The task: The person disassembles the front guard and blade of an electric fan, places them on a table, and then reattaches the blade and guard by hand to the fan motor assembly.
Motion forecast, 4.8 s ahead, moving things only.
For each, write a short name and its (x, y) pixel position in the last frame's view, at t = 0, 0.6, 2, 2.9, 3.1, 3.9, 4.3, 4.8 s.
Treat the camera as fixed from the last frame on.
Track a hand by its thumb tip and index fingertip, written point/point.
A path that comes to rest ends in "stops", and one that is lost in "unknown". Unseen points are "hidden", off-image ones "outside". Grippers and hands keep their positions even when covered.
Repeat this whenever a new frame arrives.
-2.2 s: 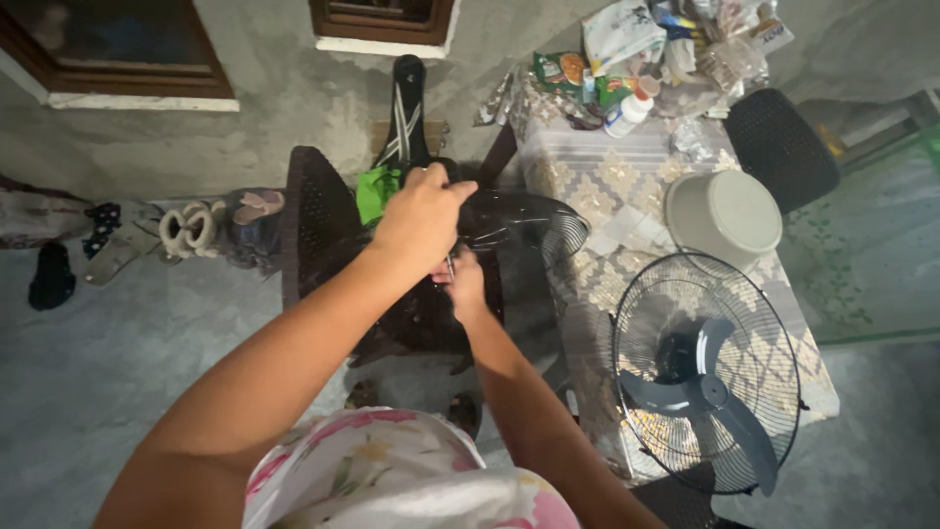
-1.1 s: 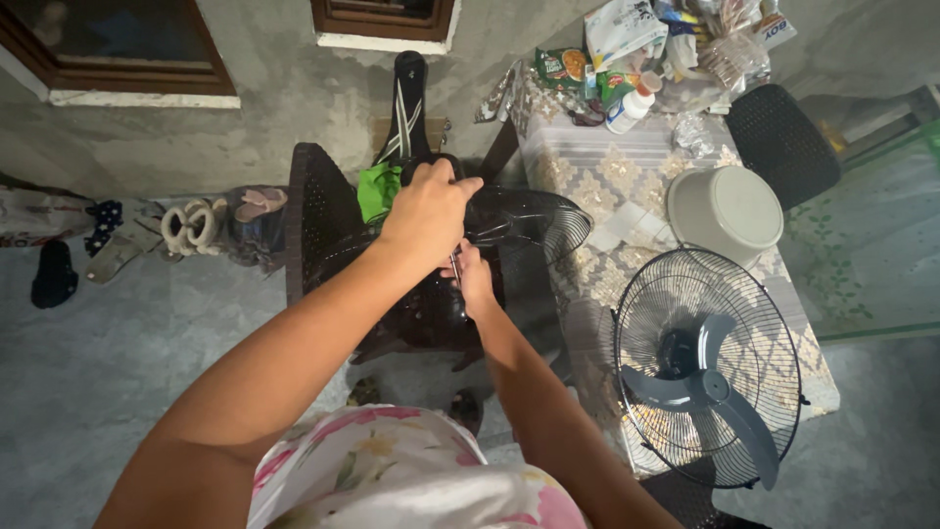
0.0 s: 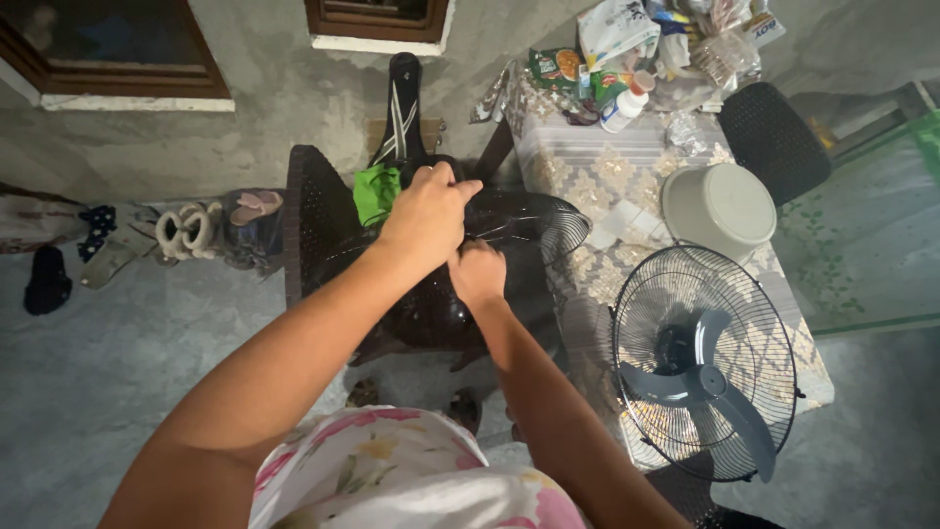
black fan body with rear guard: (470, 220) (444, 219) (443, 220) (469, 231) (467, 229) (456, 225) (452, 224) (449, 221)
black guard lock nut: (464, 247) (452, 246) (450, 247) (440, 249) (436, 245) (443, 242) stops
left hand: (455, 214)/(477, 185) (388, 274)/(408, 196) (371, 251)/(405, 209) (467, 242)/(434, 254) (463, 241)/(433, 252) (466, 237)/(436, 249) (477, 241)/(438, 258) (473, 240)/(446, 256)
right hand: (450, 246)/(462, 254) (458, 252)/(454, 256) (468, 240)/(447, 261) (554, 246)/(565, 193) (549, 252)/(561, 199) (536, 258)/(559, 198) stops

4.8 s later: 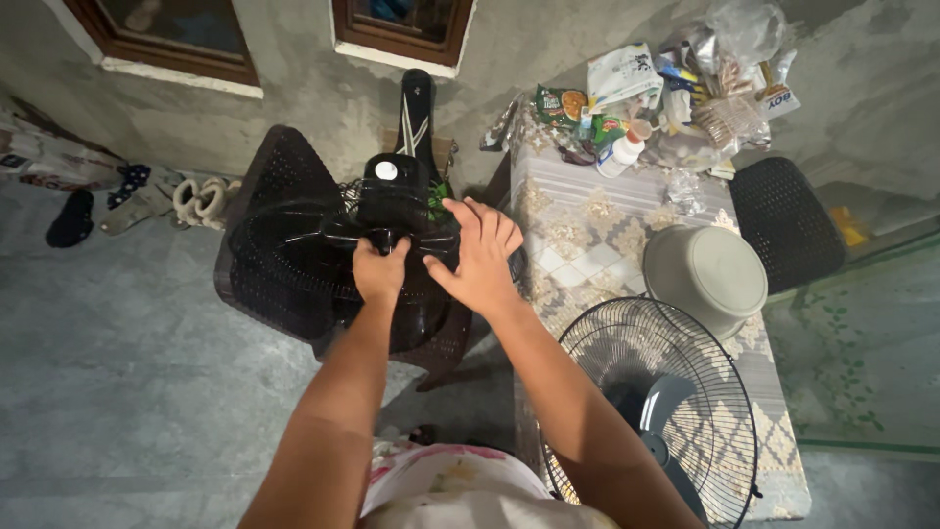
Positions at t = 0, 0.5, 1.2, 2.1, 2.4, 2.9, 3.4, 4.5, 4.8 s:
grey three-bladed fan blade: (654, 441) (654, 441) (654, 441) (729, 410) (718, 394) (712, 413) (603, 366) (435, 345) (388, 379)
left hand: (408, 241)/(382, 252) (410, 238)/(381, 251) (552, 378)/(563, 361) (604, 360)/(615, 349) (652, 344)/(644, 319) (581, 335)/(588, 349) (575, 312)/(599, 326) (398, 359)/(416, 326) (347, 398)/(371, 352)
right hand: (426, 258)/(450, 200) (425, 264)/(451, 200) (594, 367)/(605, 345) (722, 436)/(735, 405) (744, 409)/(724, 391) (709, 394)/(704, 389) (664, 382)/(675, 362) (420, 367)/(464, 338) (385, 375)/(426, 359)

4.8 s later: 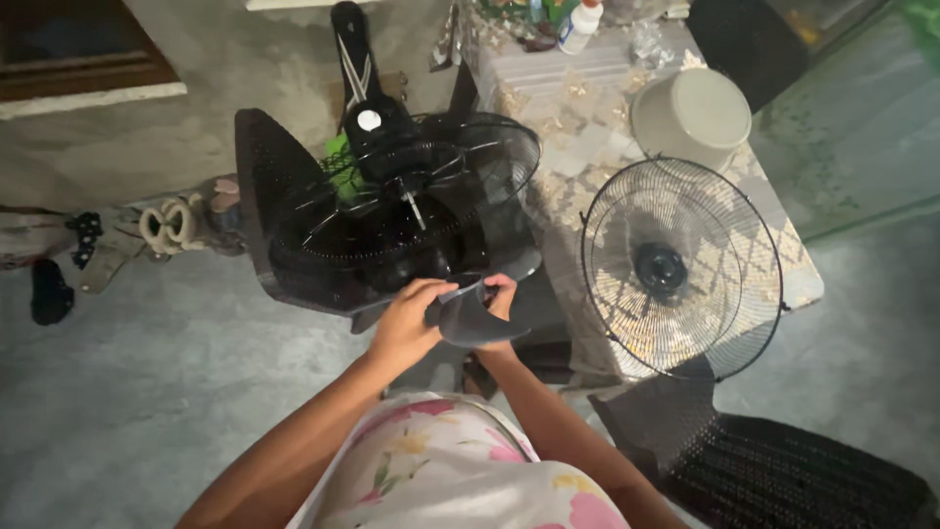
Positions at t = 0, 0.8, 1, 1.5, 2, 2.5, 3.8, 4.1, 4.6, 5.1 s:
grey three-bladed fan blade: (467, 306) (426, 273) (428, 265) (421, 233) (424, 231) (415, 231) (412, 218) stops
black fan body with rear guard: (397, 169) (397, 169) (397, 169) (397, 169) (397, 169) (393, 166) (388, 165) (388, 165) (381, 156) (386, 168)
left hand: (449, 329)/(454, 284) (411, 306)/(410, 271) (382, 294)/(404, 259) (371, 231)/(381, 216) (345, 169)/(350, 123) (342, 189)/(340, 136) (308, 189)/(354, 127) (308, 192)/(359, 131) (307, 179)/(331, 123) (338, 123)/(358, 114)
right hand: (456, 306)/(488, 279) (452, 285)/(439, 284) (459, 273)/(453, 276) (433, 251)/(433, 244) (442, 234)/(434, 243) (443, 244)/(418, 242) (429, 219)/(421, 225) (438, 216)/(419, 225) (431, 223)/(432, 227) (423, 244)/(444, 235)

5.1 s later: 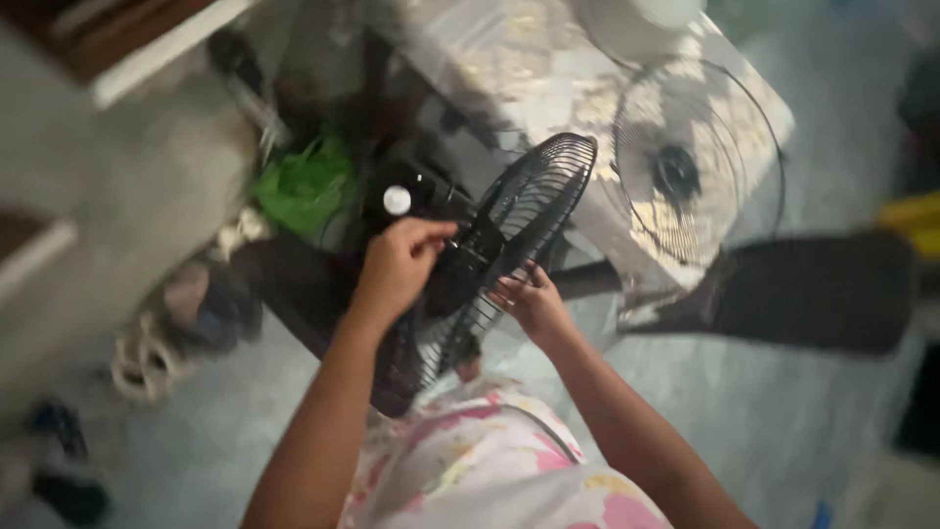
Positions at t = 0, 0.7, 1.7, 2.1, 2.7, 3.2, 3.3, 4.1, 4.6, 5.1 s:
grey three-bladed fan blade: (499, 272) (502, 274) (496, 280) (511, 279) (509, 274) (517, 284) (527, 296) (558, 308) (650, 395) (730, 397)
black fan body with rear guard: (455, 242) (430, 212) (446, 229) (491, 238) (525, 261) (494, 251) (492, 252) (463, 237) stops
left hand: (430, 247)/(447, 228) (387, 200)/(368, 151) (396, 214)/(390, 171) (437, 293)/(457, 284) (517, 336)/(546, 254) (498, 326)/(531, 255) (497, 326)/(526, 255) (554, 372)/(564, 354) (642, 430)/(654, 415) (743, 454)/(772, 444)
right hand: (512, 287)/(520, 264) (524, 288)/(517, 282) (507, 277)/(507, 265) (499, 290)/(514, 262) (506, 298)/(518, 252) (509, 308)/(527, 266) (520, 319)/(538, 276) (576, 336)/(572, 313) (654, 405)/(634, 343) (726, 410)/(688, 321)

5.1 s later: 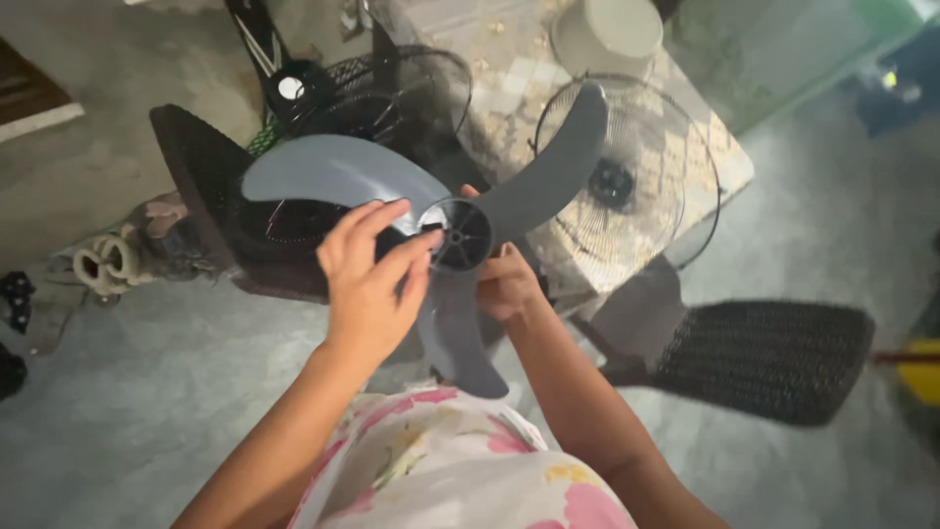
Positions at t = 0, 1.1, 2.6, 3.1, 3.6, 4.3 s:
grey three-bladed fan blade: (455, 235) (516, 242) (421, 222) (391, 199) (391, 198) (386, 192)
left hand: (425, 261)/(437, 237) (514, 277)/(522, 253) (392, 230)/(403, 214) (361, 212)/(377, 196) (363, 215)/(376, 202) (312, 132)/(294, 55)
right hand: (475, 276)/(466, 192) (538, 274)/(500, 187) (437, 211)/(418, 224) (417, 194)/(406, 208) (415, 193)/(395, 205) (406, 184)/(388, 196)

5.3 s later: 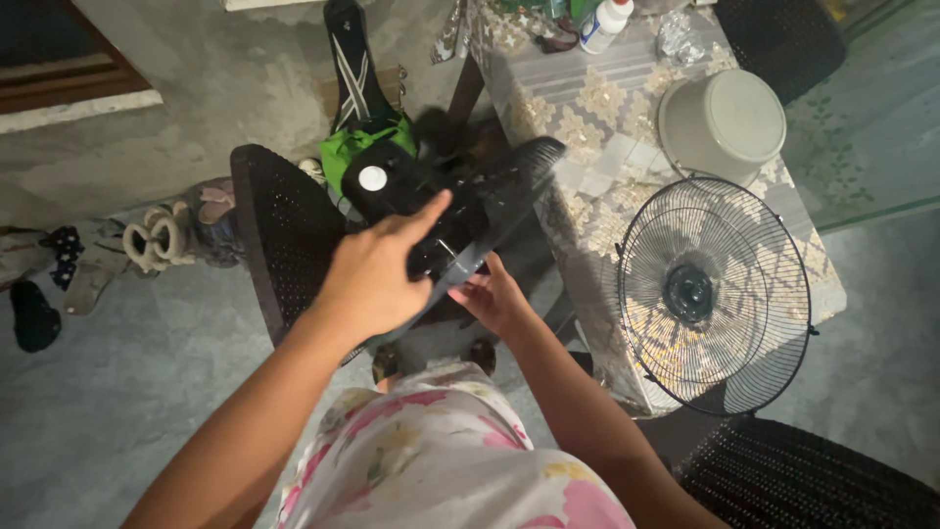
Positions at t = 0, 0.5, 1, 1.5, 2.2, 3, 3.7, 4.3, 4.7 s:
grey three-bladed fan blade: (463, 264) (465, 267) (479, 274) (473, 281) (470, 268) (464, 265) (464, 261) (484, 296) (514, 300)
black fan body with rear guard: (421, 217) (425, 224) (428, 221) (423, 220) (424, 219) (426, 224) (422, 224) (426, 229) (448, 238)
left hand: (420, 274)/(443, 183) (423, 283)/(449, 193) (434, 273)/(445, 185) (428, 276)/(442, 187) (433, 282)/(450, 186) (438, 286)/(457, 190) (432, 277)/(450, 187) (422, 284)/(448, 193) (468, 371)/(494, 341)
right hand: (485, 250)/(462, 260) (492, 255)/(461, 284) (486, 283)/(491, 272) (473, 302)/(494, 269) (450, 286)/(480, 256) (491, 252)/(464, 272) (490, 258)/(474, 277) (517, 288)/(474, 297) (542, 295)/(504, 303)

